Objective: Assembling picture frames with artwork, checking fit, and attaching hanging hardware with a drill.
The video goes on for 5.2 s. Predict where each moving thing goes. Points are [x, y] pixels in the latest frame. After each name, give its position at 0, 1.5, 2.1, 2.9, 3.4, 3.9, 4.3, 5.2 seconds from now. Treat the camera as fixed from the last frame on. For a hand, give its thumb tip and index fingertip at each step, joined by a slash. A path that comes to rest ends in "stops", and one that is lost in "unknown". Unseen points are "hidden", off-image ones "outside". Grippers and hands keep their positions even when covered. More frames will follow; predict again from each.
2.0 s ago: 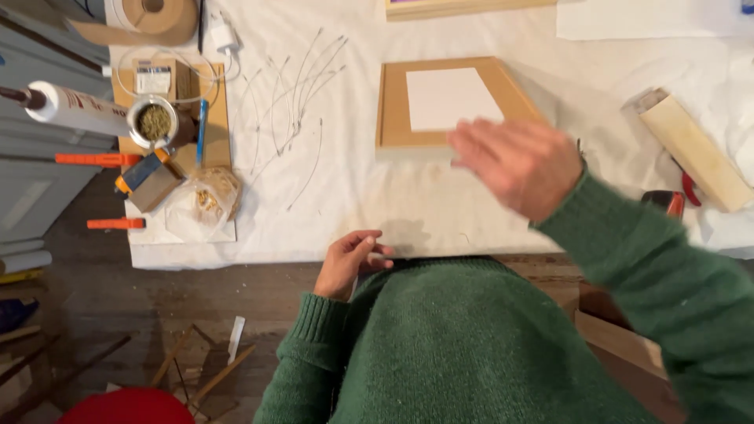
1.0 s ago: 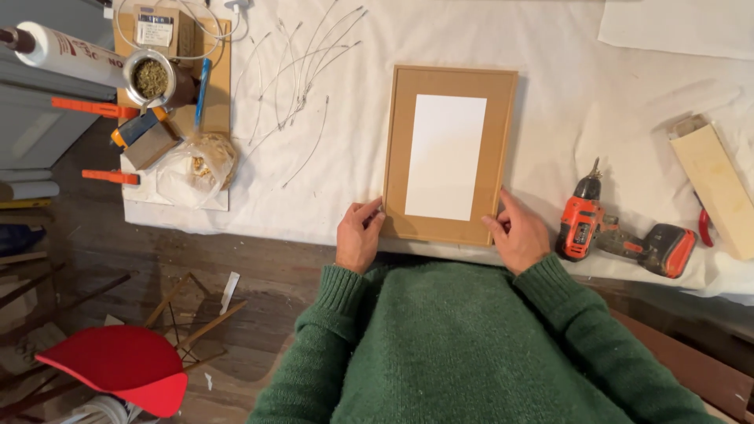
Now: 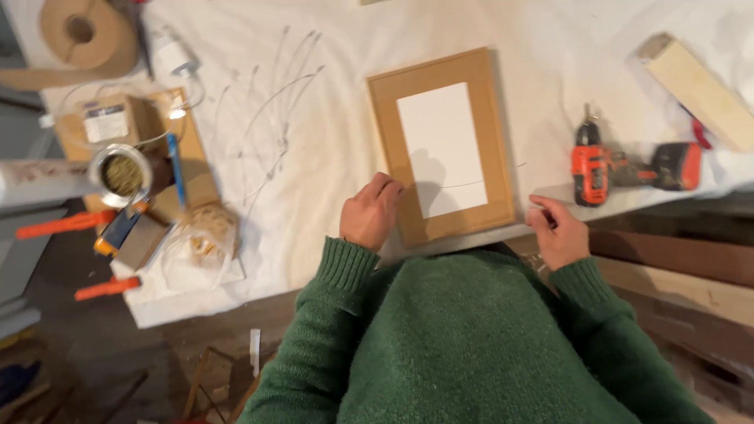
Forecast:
orange and black cordless drill: [594, 172] [615, 195] [649, 174] [632, 185] [636, 188] [641, 195] [654, 193] [637, 187]
thin metal hanging wire with eyelets: [459, 185] [528, 145] [501, 145] [494, 135] [494, 135] [520, 130] [507, 136] [530, 142]
left hand: [398, 191]/[398, 189] [575, 144]/[579, 148] [530, 128]/[536, 124] [555, 136]/[551, 122] [555, 142]/[557, 131] [548, 131]/[544, 125] [557, 125]/[549, 122] [588, 114]/[583, 117]
right hand: [535, 211]/[535, 197] [624, 201]/[619, 175] [650, 181]/[646, 155] [634, 195]/[623, 168] [644, 197]/[632, 171] [652, 205]/[641, 172] [650, 198]/[648, 174] [637, 193]/[638, 172]

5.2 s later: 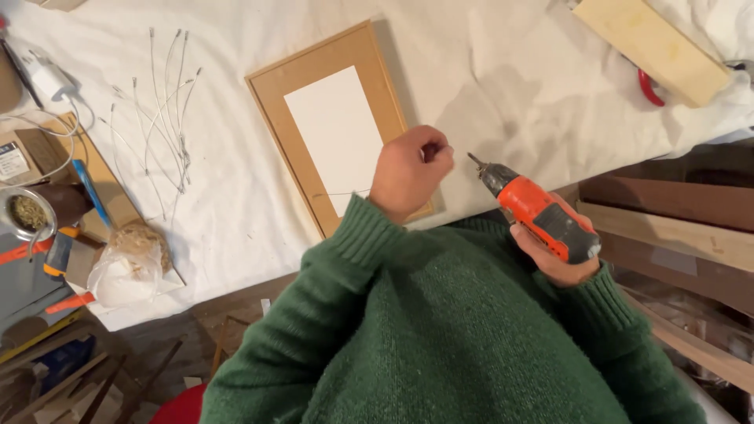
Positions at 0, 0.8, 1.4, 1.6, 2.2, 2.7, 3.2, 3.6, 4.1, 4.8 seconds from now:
orange and black cordless drill: [536, 212] [520, 225] [511, 239] [527, 226] [517, 234] [515, 231] [517, 233] [516, 231] [517, 232] [522, 235]
thin metal hanging wire with eyelets: [370, 192] [360, 189] [357, 185] [359, 184] [382, 202] [393, 196] stops
left hand: [445, 151]/[442, 153] [419, 157]/[420, 164] [409, 166]/[410, 174] [424, 168]/[414, 163] [425, 167]/[418, 164] [431, 172]/[424, 170] [428, 175]/[422, 169] [431, 176]/[425, 175] [434, 169]/[434, 160] [433, 175]/[437, 161]
right hand: [515, 231]/[522, 206] [495, 239]/[496, 212] [504, 242]/[506, 210] [510, 241]/[518, 213] [503, 248]/[510, 216] stops

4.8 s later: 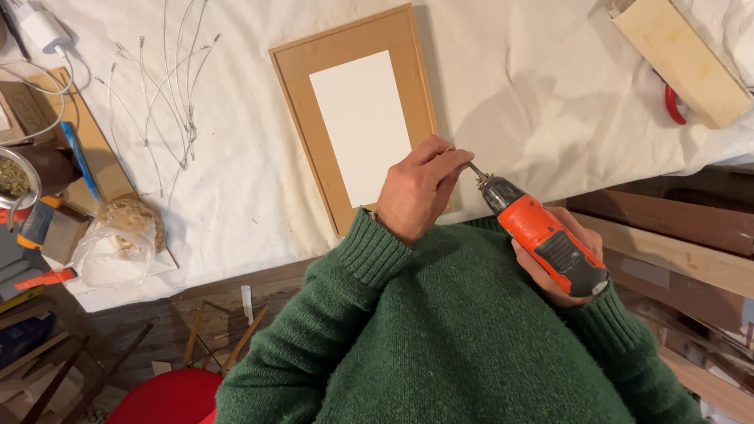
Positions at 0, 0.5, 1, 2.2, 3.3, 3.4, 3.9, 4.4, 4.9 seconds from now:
orange and black cordless drill: [542, 236] [544, 237] [546, 241] [535, 252] [571, 240] [567, 241] [543, 249] [534, 252] [532, 255]
thin metal hanging wire with eyelets: [412, 191] [404, 188] [396, 185] hidden hidden hidden [388, 199] [382, 198] [375, 197]
left hand: [459, 169]/[466, 155] [452, 173]/[463, 158] [450, 178]/[462, 164] [465, 199]/[469, 197] [439, 162]/[445, 164] [444, 163]/[449, 160] [453, 166]/[437, 168] [458, 172]/[445, 172] [457, 174]/[443, 173]
right hand: [516, 244]/[526, 215] [519, 247]/[528, 219] [522, 251]/[529, 223] [521, 255]/[522, 222] [534, 250]/[536, 221] [534, 249]/[536, 221] [524, 250]/[532, 216] stops

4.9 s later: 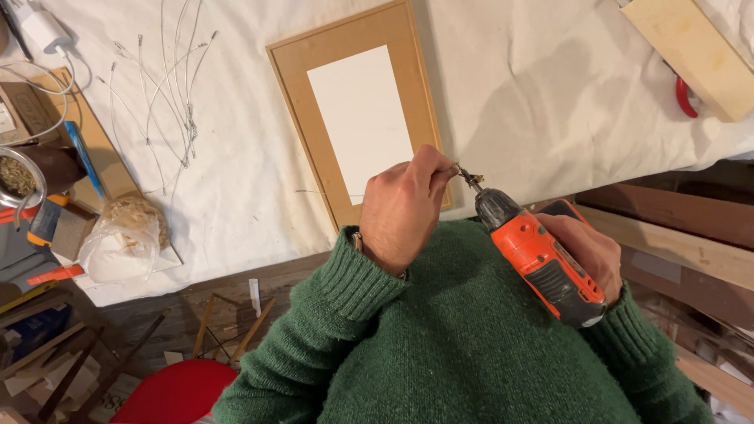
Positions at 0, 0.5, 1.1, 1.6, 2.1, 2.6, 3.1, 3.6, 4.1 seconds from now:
orange and black cordless drill: [536, 256] [530, 255] [498, 255] [489, 257] [487, 258] [482, 257] [483, 252] stops
left hand: [454, 170]/[439, 170] [449, 181]/[442, 178] [443, 180]/[437, 181] [440, 179]/[435, 179] [434, 180]/[433, 177] [430, 179]/[430, 176] stops
right hand: [527, 251]/[531, 215] [528, 248]/[532, 217] [514, 258]/[511, 222] [505, 264]/[503, 227] [501, 266]/[499, 228] [496, 266]/[495, 228] [494, 268]/[495, 229] stops

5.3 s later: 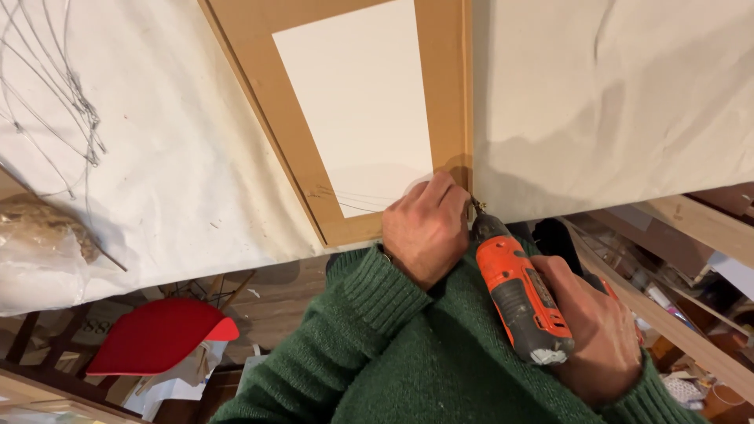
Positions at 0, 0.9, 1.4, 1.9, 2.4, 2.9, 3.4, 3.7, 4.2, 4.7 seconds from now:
orange and black cordless drill: [517, 286] [522, 285] [529, 283] [541, 278] [547, 273] [561, 265] [610, 278] [614, 312] [601, 318] [622, 323]
thin metal hanging wire with eyelets: [385, 211] [382, 212] [386, 215] [403, 211] [410, 209] [417, 206] [415, 209] [349, 274] stops
left hand: [457, 206]/[460, 202] [457, 203]/[457, 204] [453, 204]/[449, 205] [442, 215]/[443, 210] [442, 215]/[443, 209] [438, 217]/[442, 206] [444, 214]/[442, 205] [478, 258]/[496, 227] [460, 260]/[478, 244] [480, 263]/[481, 252]
right hand: [521, 312]/[529, 263] [528, 307]/[537, 266] [535, 303]/[547, 264] [545, 298]/[559, 261] [547, 291]/[561, 258] [562, 291]/[580, 261] [588, 304]/[604, 253] [574, 319]/[583, 284] [573, 331]/[573, 295] [588, 330]/[590, 299]

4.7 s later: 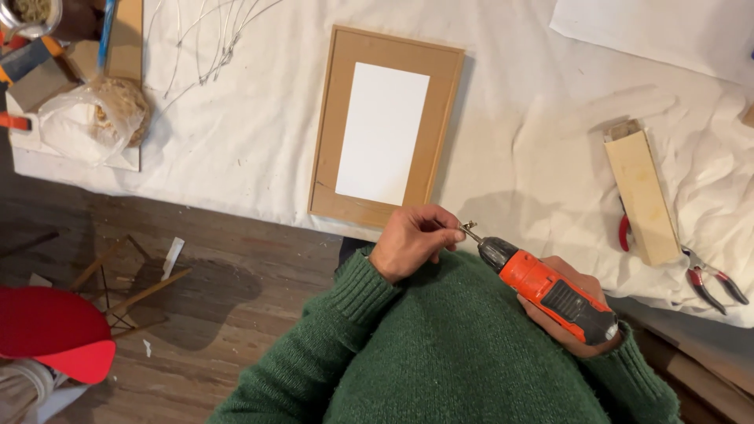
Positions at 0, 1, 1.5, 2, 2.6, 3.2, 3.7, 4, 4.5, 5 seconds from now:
orange and black cordless drill: [544, 290] [569, 302] [549, 290] [500, 251] [493, 244] [477, 221] [481, 219] [485, 232] [434, 257] [412, 254]
thin metal hanging wire with eyelets: [370, 201] [370, 201] [370, 201] [393, 200] [380, 206] [364, 204] [362, 203] [358, 209] [361, 201] [390, 190]
left hand: [460, 236]/[459, 233] [477, 221]/[484, 219] [454, 226]/[462, 222] [375, 194]/[372, 199] [369, 182]/[375, 183] [370, 185]/[375, 181] [374, 193]/[379, 186] [371, 203]/[370, 193] [360, 205]/[331, 172] [373, 201]/[343, 169]
right hand: [524, 300]/[524, 275] [542, 301]/[549, 279] [542, 296]/[535, 260] [497, 270]/[488, 232] [486, 261]/[476, 222] [467, 246]/[455, 214] [467, 244]/[458, 213] [476, 247]/[457, 218] [449, 259]/[430, 226] [422, 270]/[413, 229]

